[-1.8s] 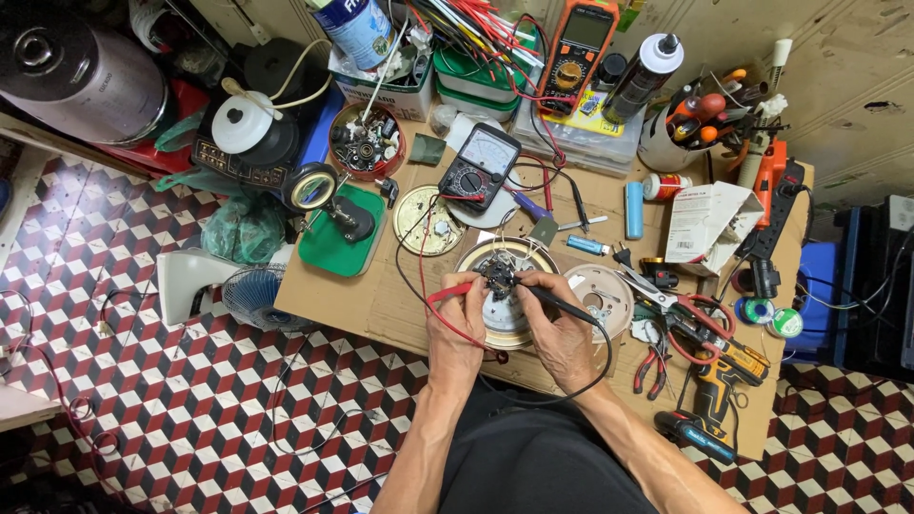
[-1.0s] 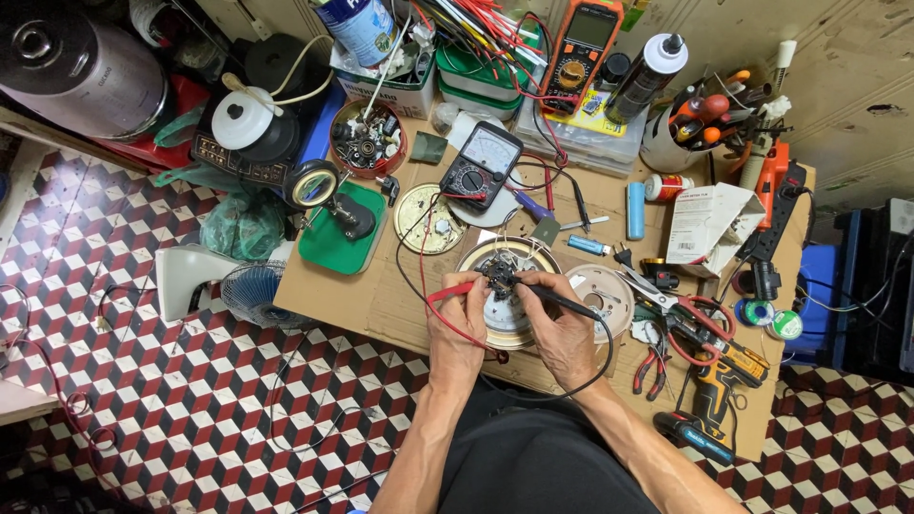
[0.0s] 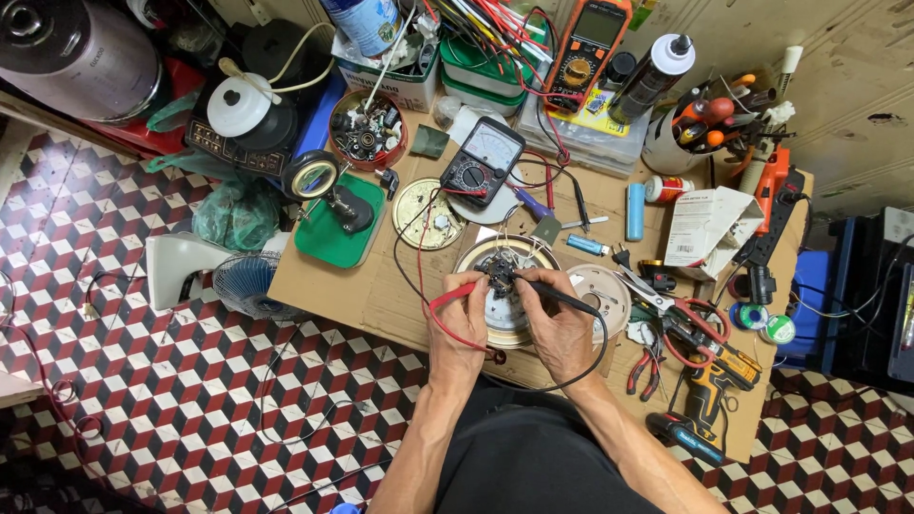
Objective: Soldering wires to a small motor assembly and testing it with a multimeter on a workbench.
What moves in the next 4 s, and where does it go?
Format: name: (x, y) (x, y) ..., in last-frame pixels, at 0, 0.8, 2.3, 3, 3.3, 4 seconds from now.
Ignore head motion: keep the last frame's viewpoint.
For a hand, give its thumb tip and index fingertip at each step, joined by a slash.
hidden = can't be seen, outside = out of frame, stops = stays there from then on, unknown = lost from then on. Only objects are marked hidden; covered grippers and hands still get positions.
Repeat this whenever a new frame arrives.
left hand: (481, 283)/(478, 279) (488, 293)/(489, 288) (497, 292)/(496, 288) stops

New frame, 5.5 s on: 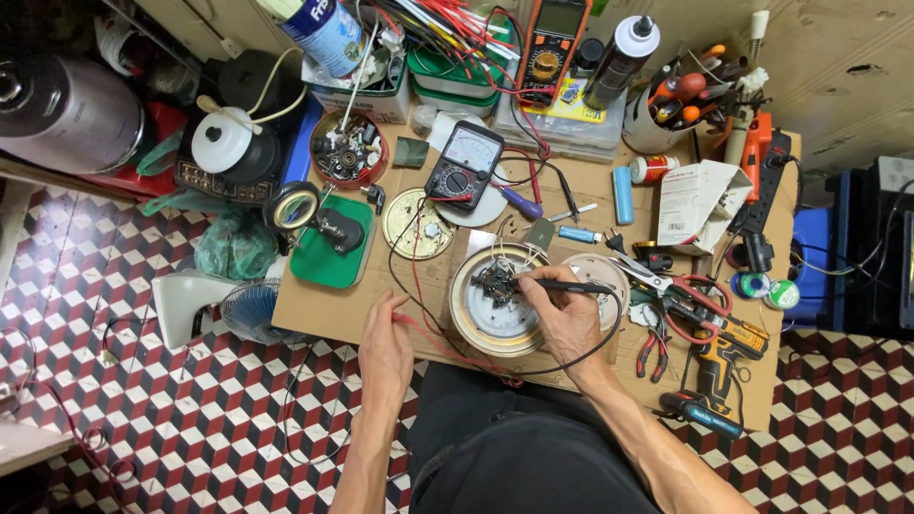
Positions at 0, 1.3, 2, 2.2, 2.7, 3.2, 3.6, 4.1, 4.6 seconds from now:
red multimeter probe: (400, 317) (404, 262) stops
black multimeter probe: (570, 286) (565, 310) (556, 290) stops
small black wired switch assembly: (497, 281) (482, 295) (488, 292) stops
left hand: (394, 323)/(400, 296) (457, 305)/(453, 285) (462, 301)/(459, 292) (465, 302)/(461, 291) (472, 304)/(466, 292) (474, 301)/(468, 293) (477, 300)/(469, 295) (477, 301)/(469, 273) (467, 303)/(481, 275)
right hand: (524, 286)/(525, 279) (565, 317)/(572, 303) (501, 325)/(520, 300) (487, 329)/(514, 299) (498, 326)/(519, 301) stops

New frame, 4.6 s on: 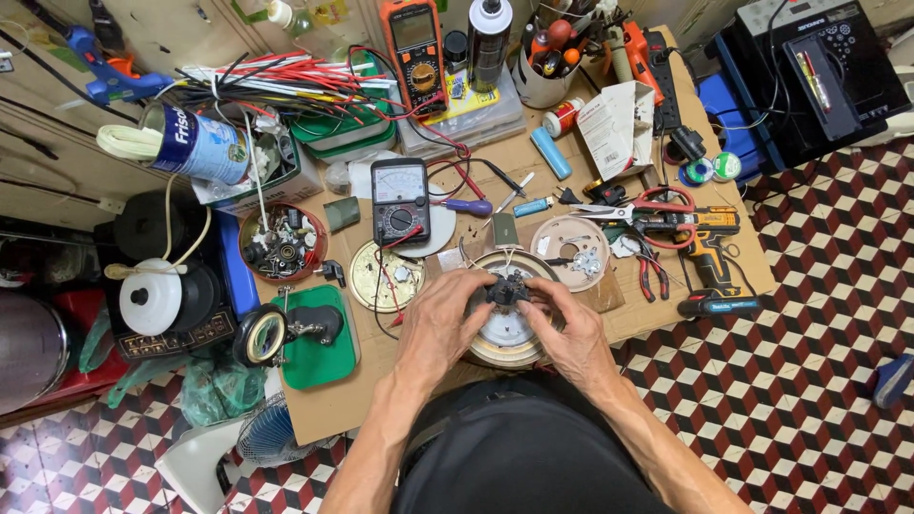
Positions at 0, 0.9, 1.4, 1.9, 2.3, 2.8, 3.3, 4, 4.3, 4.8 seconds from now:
left hand: (490, 311)/(489, 281) (489, 316)/(490, 290) (497, 319)/(490, 290) (491, 321)/(482, 294) (492, 323)/(481, 292) (488, 324)/(479, 285) (481, 318)/(488, 284) (483, 302)/(484, 303) (478, 302)/(481, 300) (470, 299)/(477, 296)
right hand: (524, 313)/(528, 283) (521, 321)/(529, 286) (522, 324)/(525, 293) (515, 326)/(521, 297) (516, 326)/(524, 297) (517, 328)/(524, 298) (516, 327)/(522, 297) (510, 332)/(518, 302) (511, 334)/(513, 300) (523, 331)/(514, 303)

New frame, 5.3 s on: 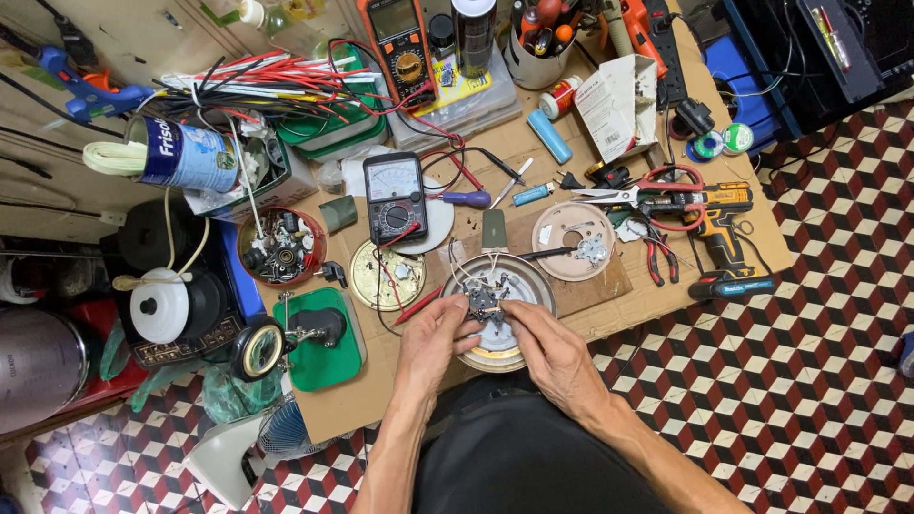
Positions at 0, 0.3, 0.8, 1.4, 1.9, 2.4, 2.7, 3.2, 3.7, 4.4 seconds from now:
small black wired switch assembly: (483, 301) (485, 300) (485, 299) (487, 301) (488, 303) (491, 299) (493, 298) (502, 297) stops
left hand: (460, 300)/(469, 298) (464, 300)/(472, 299) (464, 301)/(472, 298) (464, 299)/(472, 293) (465, 297)/(475, 294) (469, 288)/(478, 290) (471, 286)/(480, 290) (482, 288)/(483, 294) (493, 297)/(485, 295) (488, 302)/(488, 296)
right hand: (517, 329)/(508, 304) (515, 330)/(508, 305) (515, 330)/(507, 305) (509, 335)/(507, 302) (508, 334)/(507, 300) (514, 323)/(510, 295) (516, 322)/(513, 292) (522, 321)/(521, 289) (526, 323)/(523, 296) (526, 325)/(528, 295)

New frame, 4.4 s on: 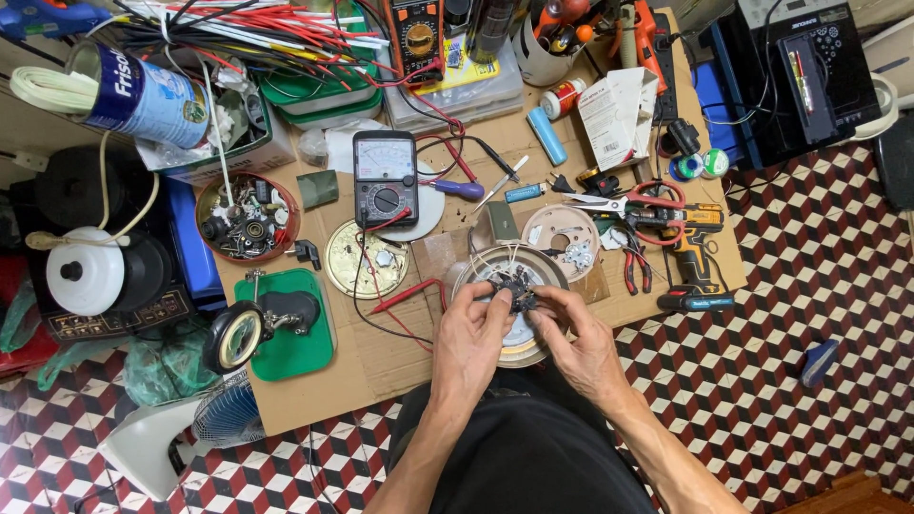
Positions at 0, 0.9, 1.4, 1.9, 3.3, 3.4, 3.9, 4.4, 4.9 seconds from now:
left hand: (504, 296)/(498, 289) (474, 305)/(484, 288) (476, 310)/(482, 287) (478, 304)/(487, 286) (495, 305)/(479, 278) (497, 303)/(479, 277) (507, 313)/(500, 276) (505, 308)/(500, 273) (505, 305)/(500, 267)
right hand: (535, 321)/(538, 291) (527, 324)/(531, 296) (525, 325)/(527, 297) (522, 327)/(527, 296) (527, 321)/(530, 288) (528, 322)/(529, 290) (539, 313)/(535, 287) (537, 309)/(536, 277) (536, 305)/(539, 269)

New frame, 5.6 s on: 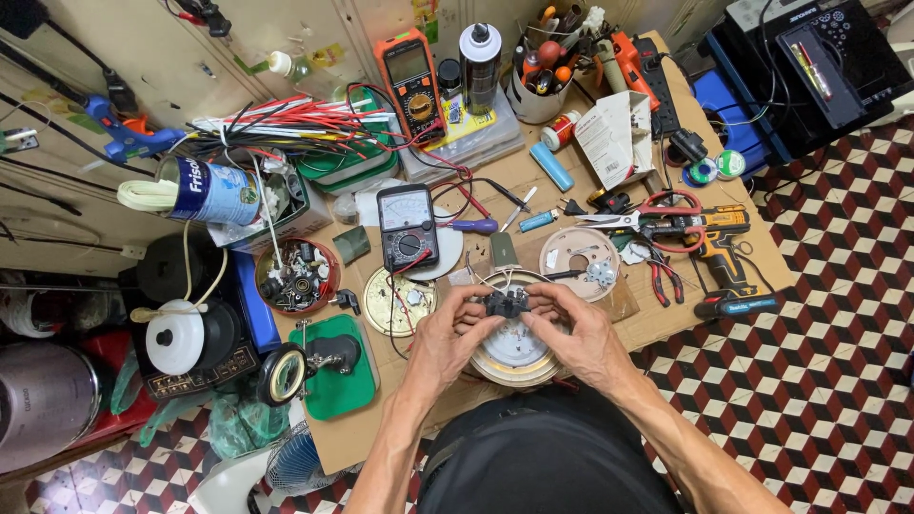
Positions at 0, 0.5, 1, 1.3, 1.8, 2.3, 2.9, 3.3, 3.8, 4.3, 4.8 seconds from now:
small black wired switch assembly: (506, 304) (505, 303) (505, 303) (505, 303) (506, 304) (506, 304) (508, 306) (510, 313) (509, 313) (505, 318) (488, 322)
left hand: (499, 326)/(490, 295) (499, 327)/(491, 301) (498, 325)/(489, 294) (498, 324)/(489, 293) (499, 325)/(491, 296) (499, 325)/(490, 297) (499, 328)/(490, 298) (502, 335)/(491, 309) (502, 336)/(489, 305) (499, 346)/(470, 309) (468, 337)/(476, 322)
right hand: (529, 323)/(529, 292) (529, 320)/(527, 292) (528, 320)/(527, 299) (528, 320)/(527, 296) (529, 320)/(528, 292) (528, 325)/(526, 295) (528, 327)/(528, 296) (528, 334)/(529, 301) (530, 334)/(531, 306) (523, 341)/(527, 309) (509, 351)/(514, 319)

